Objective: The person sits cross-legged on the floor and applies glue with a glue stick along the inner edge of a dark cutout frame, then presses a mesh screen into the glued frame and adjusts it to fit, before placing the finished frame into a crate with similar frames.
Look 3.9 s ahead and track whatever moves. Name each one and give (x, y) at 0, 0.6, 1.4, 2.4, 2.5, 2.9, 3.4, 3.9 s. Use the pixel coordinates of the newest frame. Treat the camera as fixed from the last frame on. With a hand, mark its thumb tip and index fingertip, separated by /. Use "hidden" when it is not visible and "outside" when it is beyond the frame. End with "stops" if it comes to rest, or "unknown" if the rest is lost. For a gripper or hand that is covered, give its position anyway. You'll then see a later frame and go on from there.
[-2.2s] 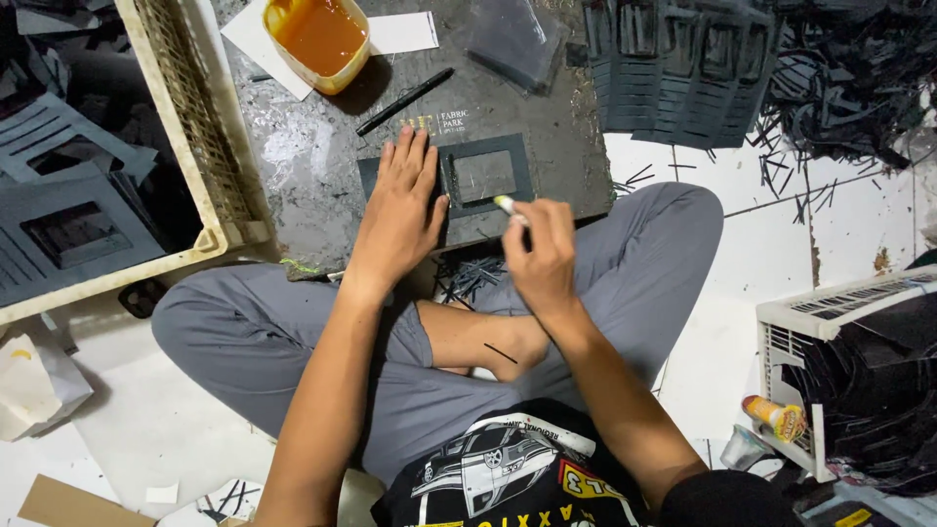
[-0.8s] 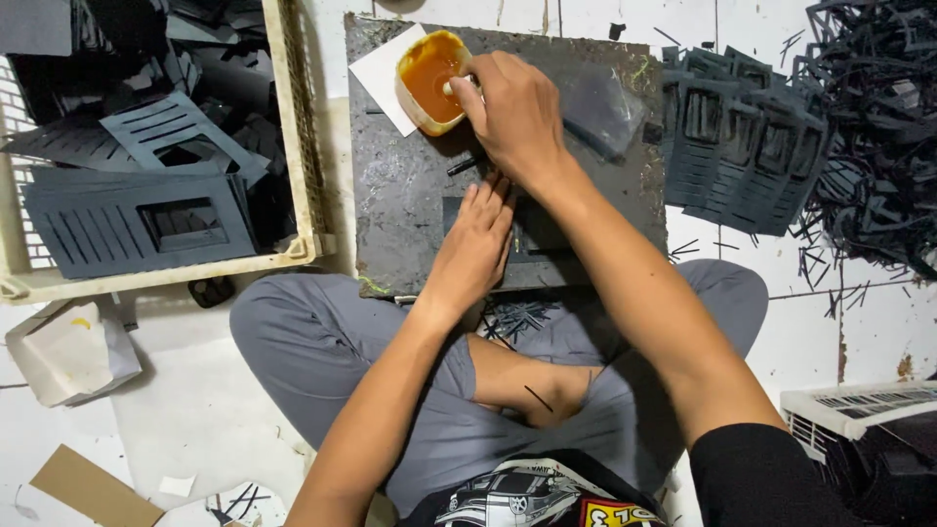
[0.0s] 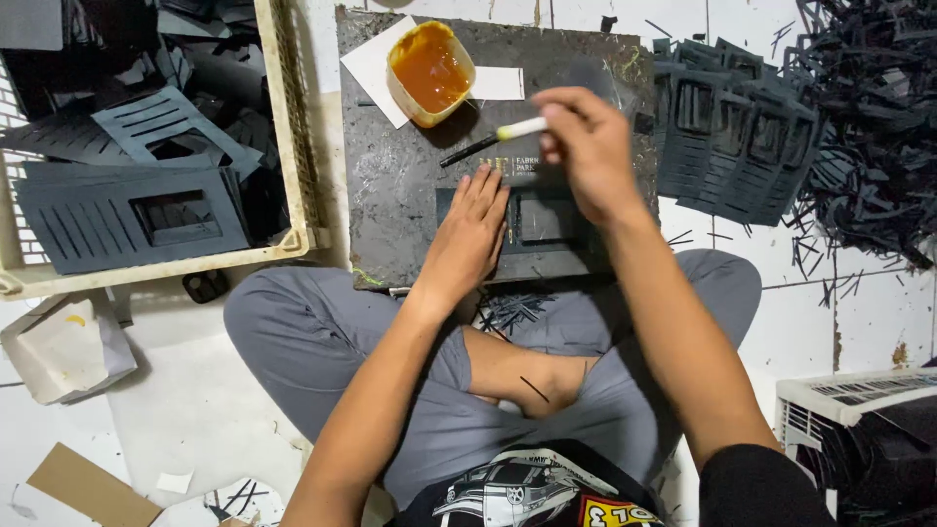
white glue applicator stick with yellow tip: (524, 127) (596, 204) (592, 241) (557, 206) (568, 204) (581, 202) (587, 206) (598, 202)
right hand: (550, 112)/(538, 105) (605, 207)/(605, 200) (600, 241)/(599, 240) (558, 207)/(559, 202) (569, 207)/(571, 201) (584, 207)/(585, 200) (585, 210)/(584, 205) (601, 207)/(602, 200)

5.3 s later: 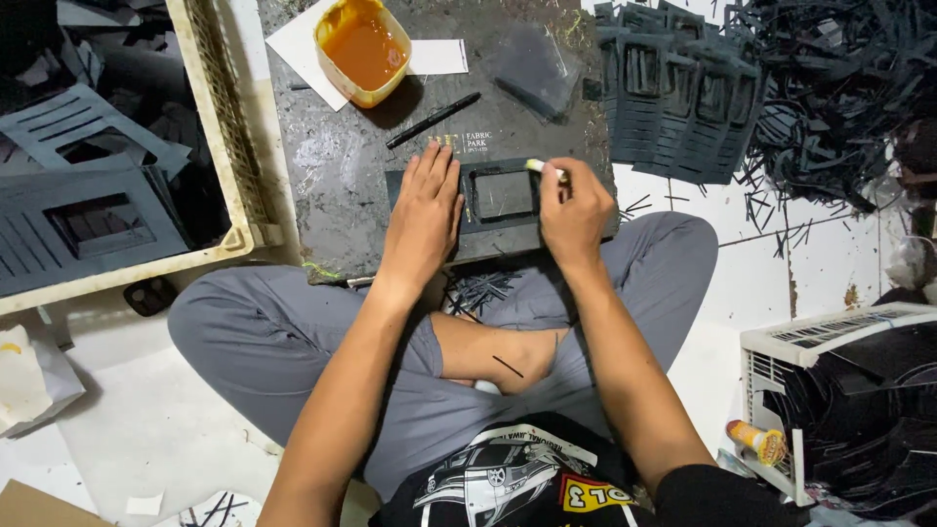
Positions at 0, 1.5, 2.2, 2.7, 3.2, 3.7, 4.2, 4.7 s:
white glue applicator stick with yellow tip: (545, 168) (377, 48) (459, 33) (517, 3) (615, 60) (526, 164) (521, 165) (533, 164)
right hand: (549, 167)/(551, 167) (376, 28)/(400, 39) (486, 23)/(472, 65) (523, 42)/(534, 7) (632, 63)/(634, 59) (540, 167)/(547, 157) (531, 168)/(534, 160) (543, 169)/(544, 161)

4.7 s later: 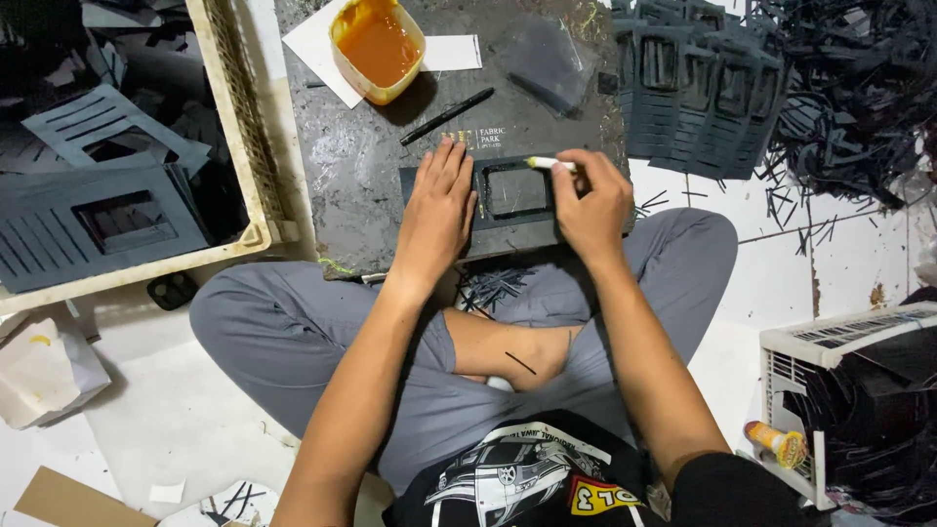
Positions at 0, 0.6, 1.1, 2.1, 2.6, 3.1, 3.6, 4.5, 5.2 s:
white glue applicator stick with yellow tip: (549, 162) (576, 166) (610, 166) stops
small clear plastic window sheet: hidden hidden hidden (545, 55) (493, 199) (505, 226) (510, 229) (507, 231) (499, 236)
left hand: (474, 191)/(471, 156) (475, 193)/(472, 156) (460, 189)/(477, 150) (434, 180)/(445, 159) (502, 224)/(484, 162) (514, 229)/(523, 194) (519, 240)/(524, 199) (507, 234)/(516, 211) (491, 222)/(496, 229)
right hand: (559, 168)/(560, 160) (586, 167)/(585, 162) (609, 183)/(618, 184) (527, 72)/(526, 67) (500, 213)/(505, 195) (523, 219)/(508, 221) (528, 222)/(514, 222) (513, 223)/(513, 231) (488, 245)/(513, 234)

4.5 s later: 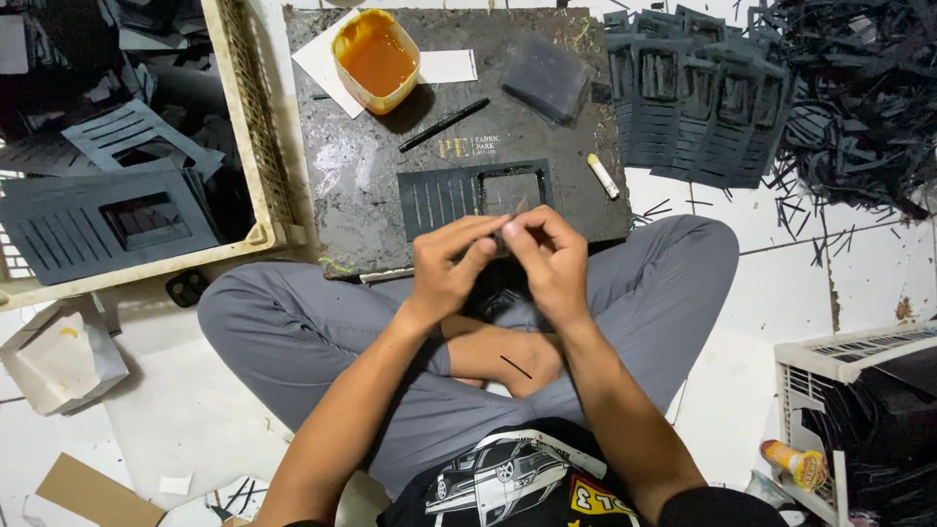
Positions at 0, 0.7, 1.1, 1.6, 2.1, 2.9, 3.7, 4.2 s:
small clear plastic window sheet: (501, 237) (494, 242) (493, 246) (502, 253) (503, 261) (526, 234) (515, 215) (516, 197)
left hand: (498, 240)/(508, 218) (486, 229)/(493, 235) (498, 237)/(493, 231) (503, 244)/(503, 233) (491, 241)/(497, 242) (340, 183)/(318, 164) (488, 228)/(483, 240) (499, 212)/(483, 233)
right hand: (507, 229)/(509, 237) (481, 250)/(506, 240) (495, 256)/(502, 241) (512, 244)/(502, 245) (515, 250)/(513, 264) (589, 241)/(587, 252) (551, 220)/(545, 212) (546, 209)/(552, 189)

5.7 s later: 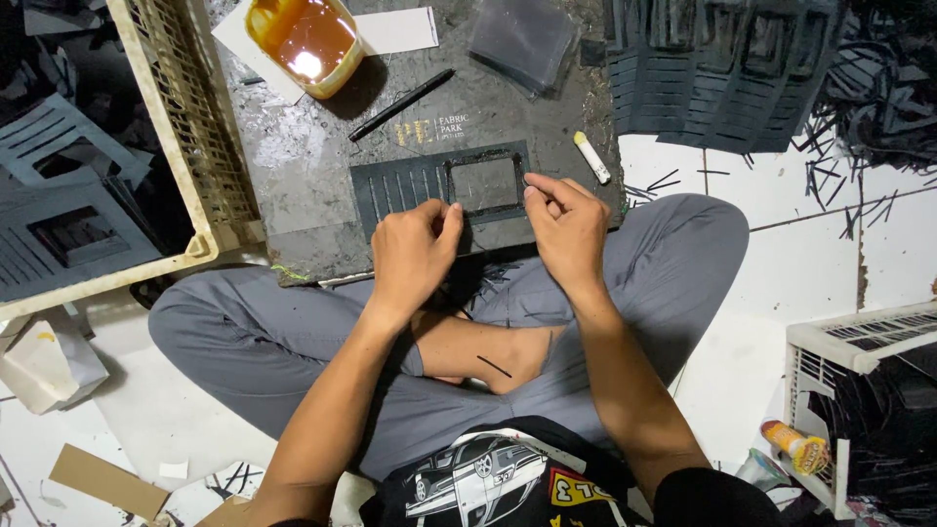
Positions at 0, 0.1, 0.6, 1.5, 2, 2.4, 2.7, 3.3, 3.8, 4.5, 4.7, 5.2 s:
left hand: (454, 208)/(447, 233) (452, 208)/(446, 233) (451, 209)/(444, 235) (446, 200)/(445, 165) (449, 207)/(446, 161) (449, 210)/(444, 158) (418, 181)/(421, 133) (434, 152)/(406, 120) (434, 148)/(407, 118) (510, 141)/(484, 122) (511, 140)/(483, 111) (504, 130)/(477, 124)
right hand: (531, 195)/(525, 179) (531, 194)/(525, 178) (530, 194)/(525, 180) (526, 201)/(526, 183) (476, 233)/(461, 217) (529, 217)/(516, 206) (530, 209)/(516, 194) (465, 202)/(444, 181) (472, 240)/(452, 222) (538, 181)/(518, 159) (541, 190)/(521, 171) (543, 220)/(523, 200)

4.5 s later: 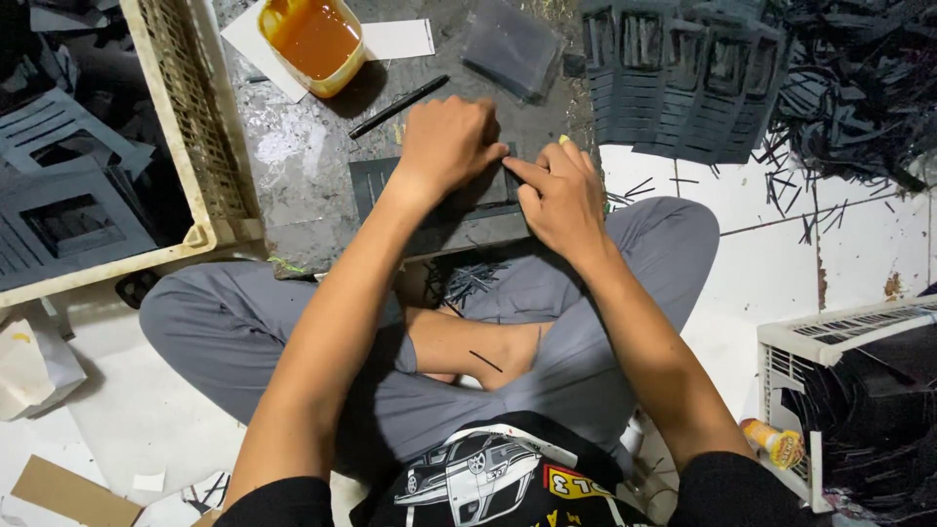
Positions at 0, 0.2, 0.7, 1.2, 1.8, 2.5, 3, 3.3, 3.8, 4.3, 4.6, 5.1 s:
left hand: (500, 147)/(476, 129) (500, 147)/(474, 120) (494, 137)/(468, 132) (414, 189)/(415, 150) (418, 187)/(416, 155) (417, 183)/(414, 149) (415, 180)/(416, 154) (417, 181)/(415, 154) (414, 179)/(417, 153) (422, 183)/(420, 148) stops
right hand: (527, 183)/(508, 162) (530, 190)/(511, 173) (532, 218)/(514, 199) (451, 242)/(444, 208) (431, 238)/(435, 197) (457, 224)/(469, 229) (438, 213)/(444, 208) (445, 220)/(450, 222) (553, 216)/(548, 211) (585, 247)/(595, 219) (571, 264)/(573, 247) (557, 258)/(561, 240)

